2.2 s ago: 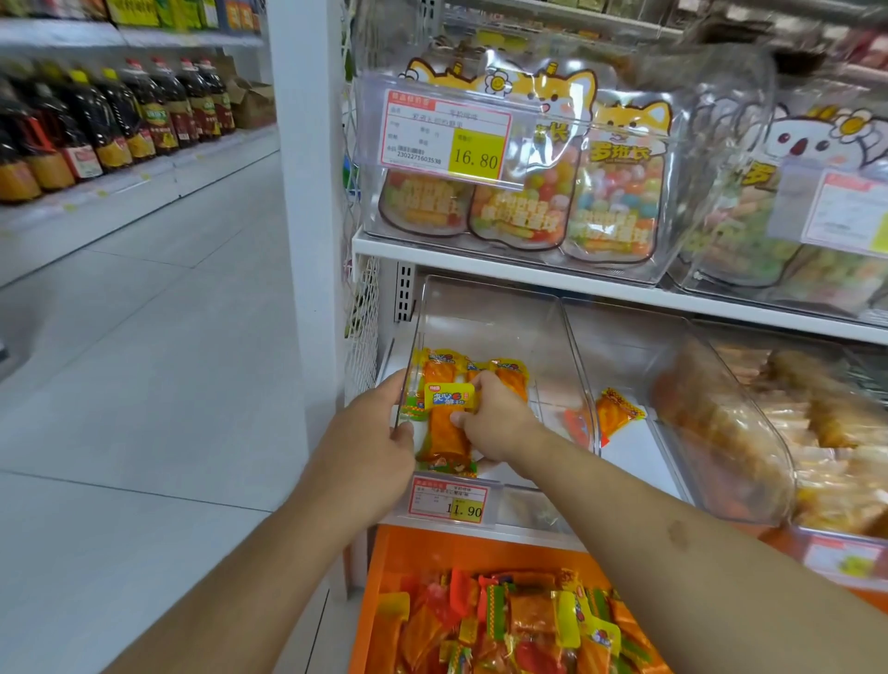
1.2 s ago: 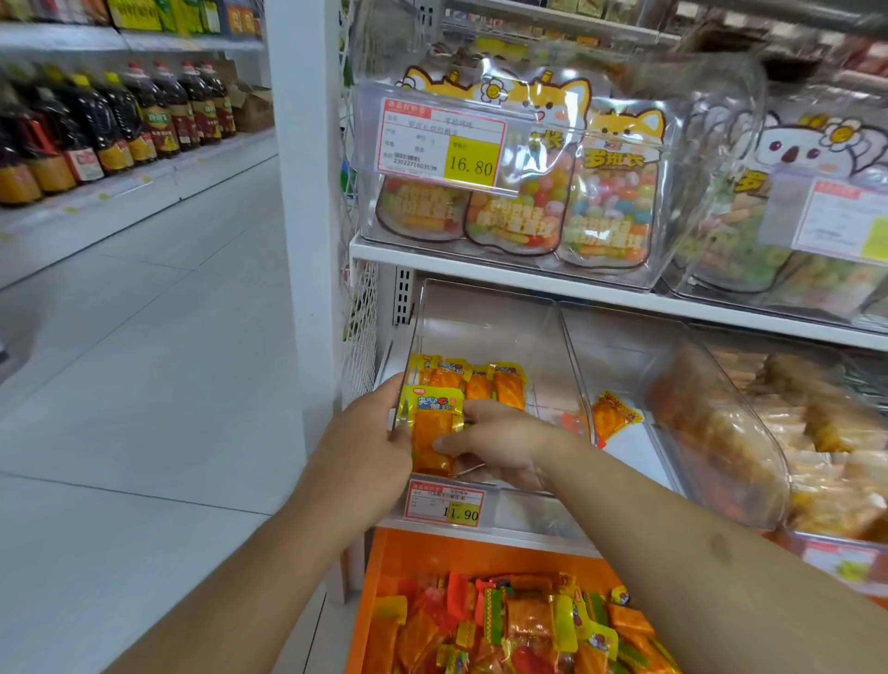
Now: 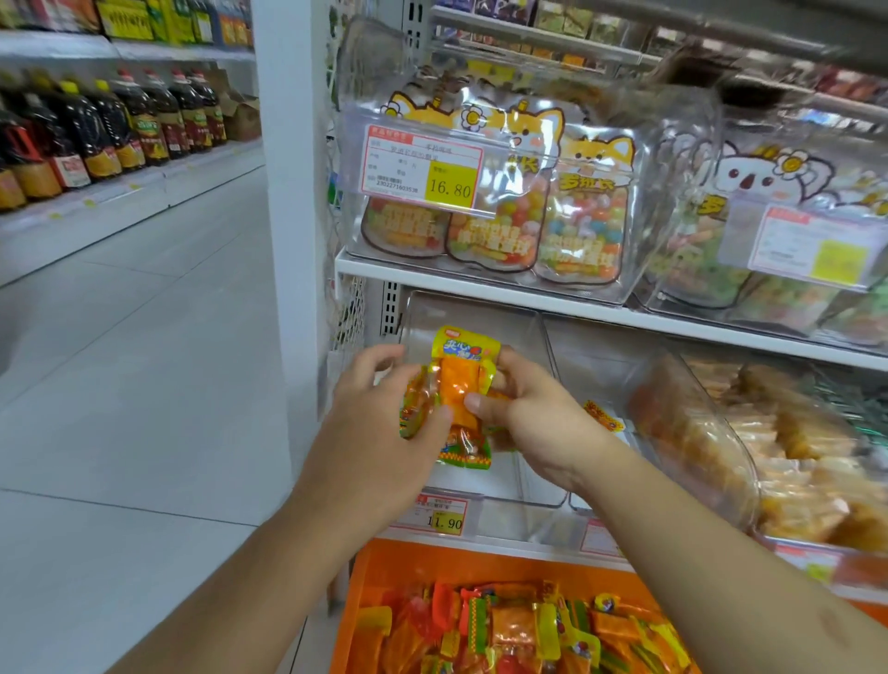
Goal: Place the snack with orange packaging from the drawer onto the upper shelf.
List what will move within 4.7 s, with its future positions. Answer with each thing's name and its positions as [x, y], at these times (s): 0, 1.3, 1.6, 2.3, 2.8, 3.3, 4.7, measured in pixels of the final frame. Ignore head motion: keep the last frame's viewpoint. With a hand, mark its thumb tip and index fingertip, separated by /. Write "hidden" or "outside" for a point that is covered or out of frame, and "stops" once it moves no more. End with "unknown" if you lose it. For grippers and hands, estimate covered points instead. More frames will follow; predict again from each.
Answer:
orange snack packet with yellow top: [461, 391] [419, 445] [418, 452] stops
left hand: [449, 403]/[427, 353] [401, 416]/[396, 350] [398, 418]/[391, 351] [400, 424]/[391, 352] [401, 424]/[389, 354] [400, 426]/[391, 353] outside
right hand: [464, 402]/[459, 365] [416, 457]/[423, 414] [411, 461]/[431, 416] [420, 482]/[416, 409] [412, 432]/[430, 419] [401, 425]/[412, 383] outside/[514, 610]

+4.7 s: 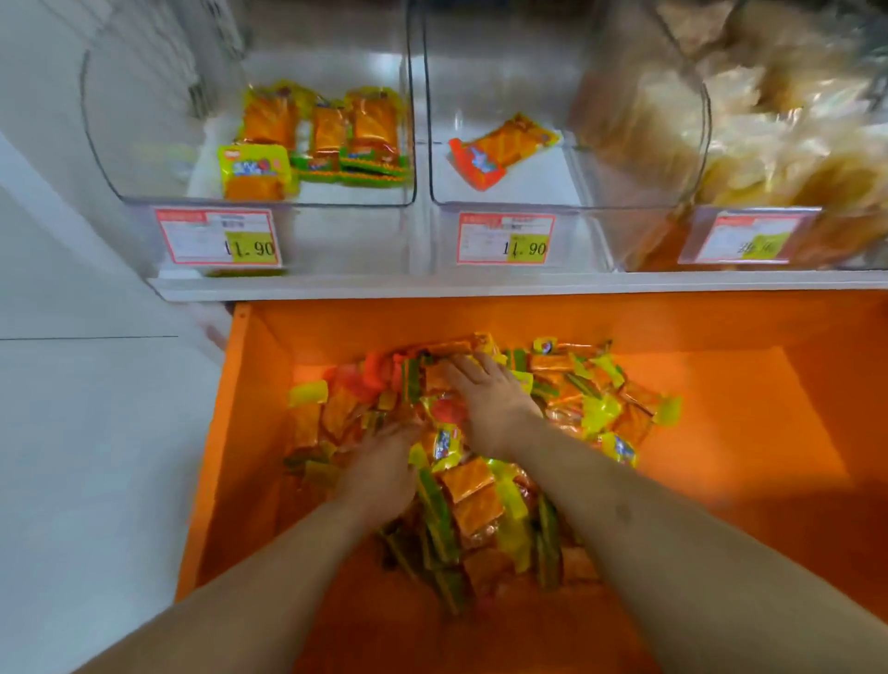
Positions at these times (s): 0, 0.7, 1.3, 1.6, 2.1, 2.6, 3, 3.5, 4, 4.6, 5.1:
orange snack packet with yellow top: hidden [405, 426] [395, 355] [442, 301] [435, 261] [333, 233] [450, 371] [435, 344] [322, 152] [373, 227] [373, 231]
orange snack packet with yellow top: [441, 377] [467, 365] [567, 285] [491, 233] [499, 296] [519, 241] [508, 326] [469, 304] [321, 112] [375, 212] [375, 218]
left hand: [409, 467]/[423, 426] [385, 391]/[388, 392] [303, 279]/[314, 281] [335, 171]/[363, 206] [447, 218]/[402, 237] [295, 175]/[247, 126] [500, 384]/[485, 291] [473, 354]/[456, 257] [302, 83]/[254, 10] [366, 210]/[361, 178] [355, 217]/[336, 172]
right hand: [464, 424]/[444, 362] [513, 381]/[483, 362] [657, 327]/[630, 350] [532, 275]/[502, 248] [468, 289]/[422, 288] [630, 220]/[597, 221] [556, 247]/[578, 244] [514, 259]/[529, 202] [425, 94]/outside [423, 141]/[424, 10] [424, 152]/[425, 13]

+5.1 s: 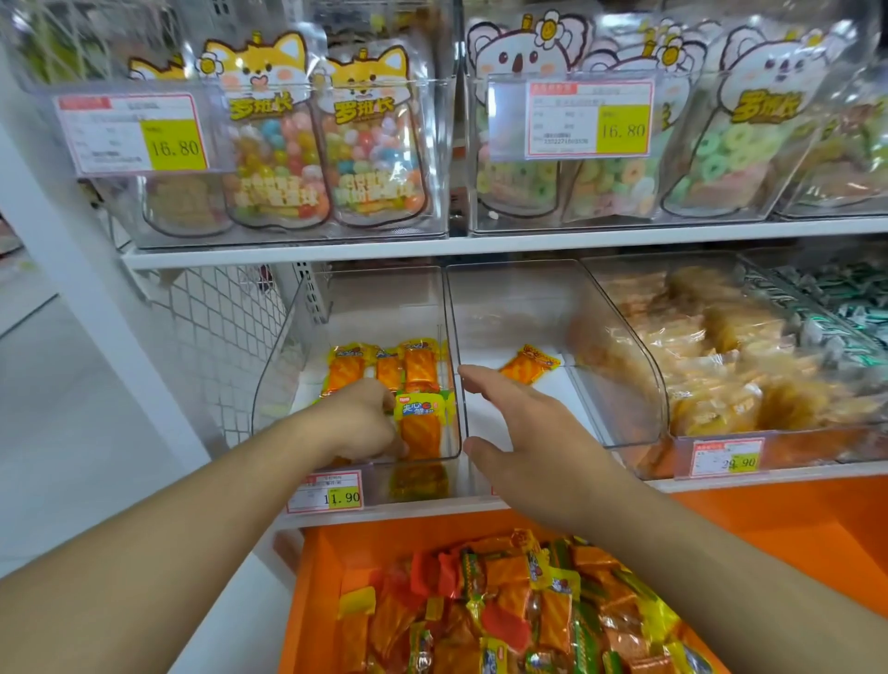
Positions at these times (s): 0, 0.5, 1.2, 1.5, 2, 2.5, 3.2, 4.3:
orange snack packet with yellow top: hidden hidden [468, 668] [468, 668] [465, 652] [474, 602] [472, 598] [367, 456]
orange snack packet with yellow top: hidden hidden hidden hidden [610, 573] [592, 544] [501, 540] [394, 439]
left hand: [411, 455]/[394, 415] [429, 430]/[423, 386] outside/[475, 636] outside/[456, 619] [457, 655]/[453, 646] [463, 626]/[473, 577] [502, 594]/[489, 512] [400, 468]/[368, 423]
right hand: [464, 433]/[460, 353] [500, 443]/[491, 370] [626, 635]/[624, 588] [594, 586]/[595, 541] [630, 595]/[625, 598] [667, 661]/[650, 622] [517, 519]/[548, 520] [451, 415]/[453, 376]

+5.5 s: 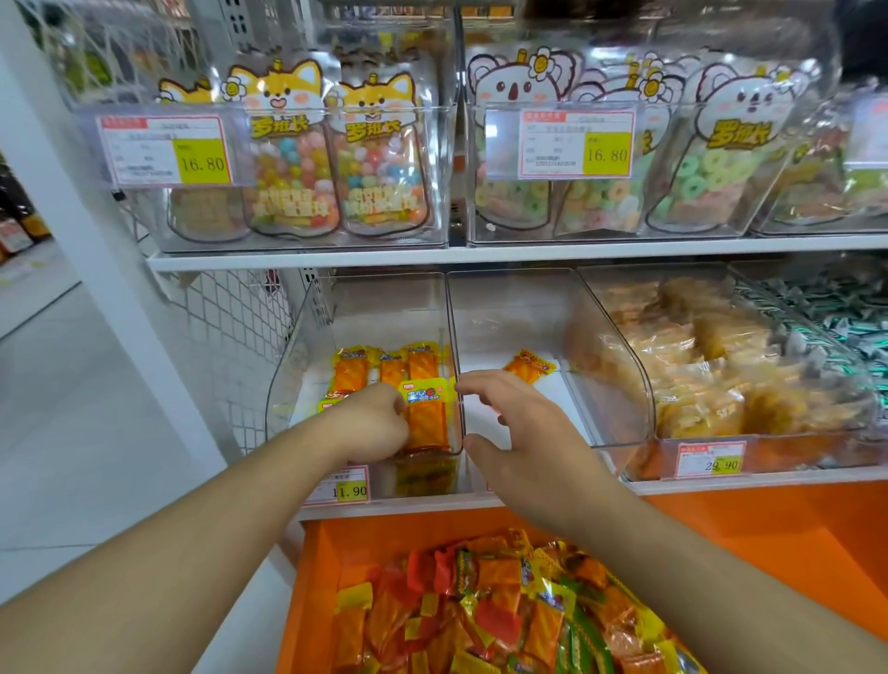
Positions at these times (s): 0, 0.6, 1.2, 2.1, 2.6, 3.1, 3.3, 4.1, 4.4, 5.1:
orange snack packet with yellow top: hidden hidden hidden outside outside outside [495, 631] [493, 585] [491, 588] [412, 493]
orange snack packet with yellow top: hidden hidden hidden [548, 652] [559, 635] [573, 616] [591, 614] [553, 572] [532, 579] [427, 507]
left hand: [395, 432]/[405, 424] [437, 430]/[444, 398] outside outside outside outside [492, 647]/[498, 635] [490, 573]/[495, 552] [491, 565]/[471, 543] [407, 478]/[401, 439]
right hand: [469, 429]/[455, 378] [492, 439]/[479, 383] [588, 635]/[577, 604] [559, 645]/[568, 628] [567, 624]/[578, 612] [580, 594]/[598, 576] [603, 591]/[631, 574] [530, 541]/[543, 516] [536, 507]/[519, 515] [452, 454]/[441, 417]

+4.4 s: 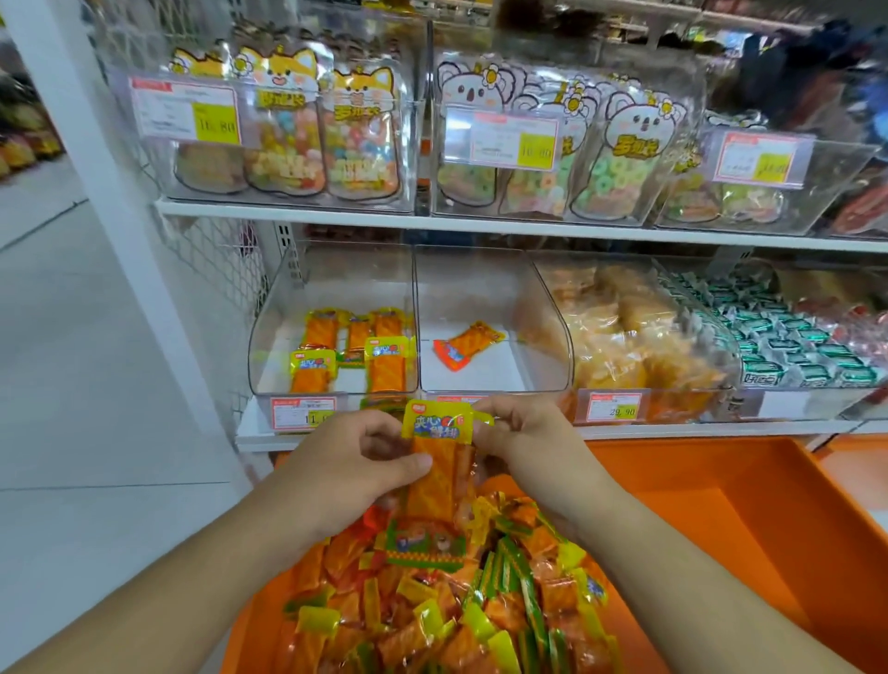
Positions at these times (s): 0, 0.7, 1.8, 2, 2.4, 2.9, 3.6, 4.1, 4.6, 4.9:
orange snack packet with yellow top: [431, 479] [373, 408] [341, 376] [342, 380] [343, 380] [357, 377] [349, 378] stops
orange snack packet with yellow top: [462, 472] [385, 416] [341, 382] [341, 385] [343, 385] hidden hidden hidden hidden hidden
orange snack packet with yellow top: hidden hidden hidden hidden hidden hidden hidden hidden [417, 621] [406, 637]
left hand: [432, 458]/[418, 445] [370, 392]/[367, 365] [347, 365]/[332, 358] [355, 367]/[331, 349] [337, 388]/[328, 354] [378, 397]/[380, 349] [382, 396]/[385, 357] [416, 415]/[424, 406] [415, 621]/[419, 610] [397, 639]/[394, 617]
right hand: [471, 424]/[457, 430] [407, 378]/[400, 350] [417, 367]/[411, 325] [417, 369]/[411, 324] [418, 372]/[410, 326] [422, 373]/[412, 327] [427, 372]/[417, 327] [485, 422]/[472, 414] [520, 548]/[526, 513] [510, 556]/[513, 510]

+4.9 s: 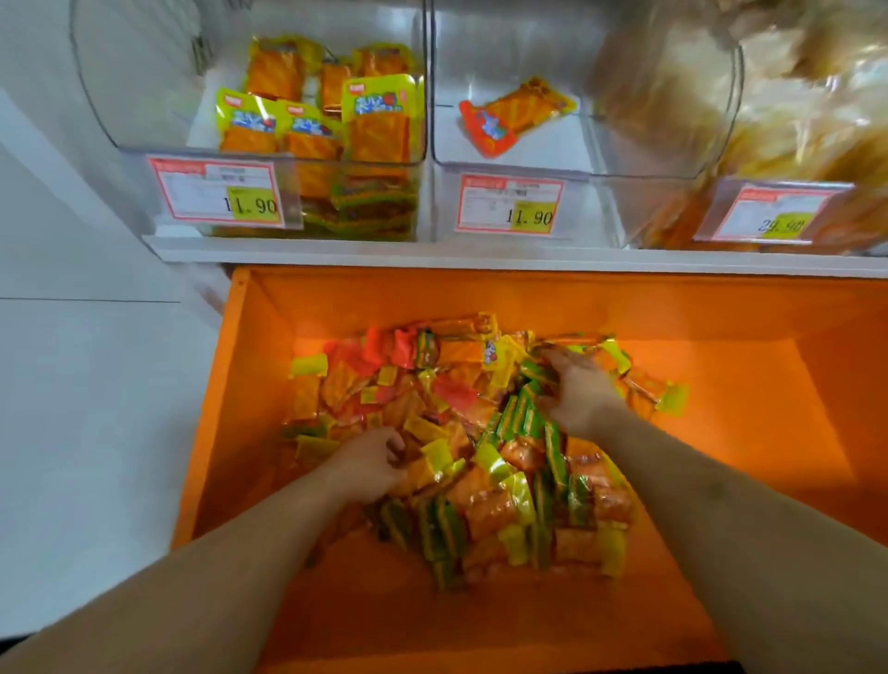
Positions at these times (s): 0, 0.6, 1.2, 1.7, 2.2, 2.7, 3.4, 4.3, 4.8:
orange snack packet with yellow top: [413, 474] [418, 444] [433, 320] [422, 263] [398, 226] [450, 155] [388, 182] outside [251, 22]
orange snack packet with yellow top: hidden [518, 393] [531, 339] [548, 236] [585, 159] [488, 189] [418, 202] outside [261, 32]
left hand: [403, 476]/[400, 454] [405, 435]/[408, 425] [430, 275]/[454, 277] [439, 193]/[462, 213] [344, 174]/[359, 168] [386, 110]/[420, 122] [363, 102]/[375, 79] [89, 0]/outside [101, 48]/outside
right hand: [538, 404]/[546, 354] [546, 356]/[536, 355] [613, 245]/[600, 276] [597, 143]/[589, 173] [697, 148]/[707, 48] [515, 219]/[585, 188] [435, 315]/[485, 215] [223, 19]/outside [259, 70]/outside

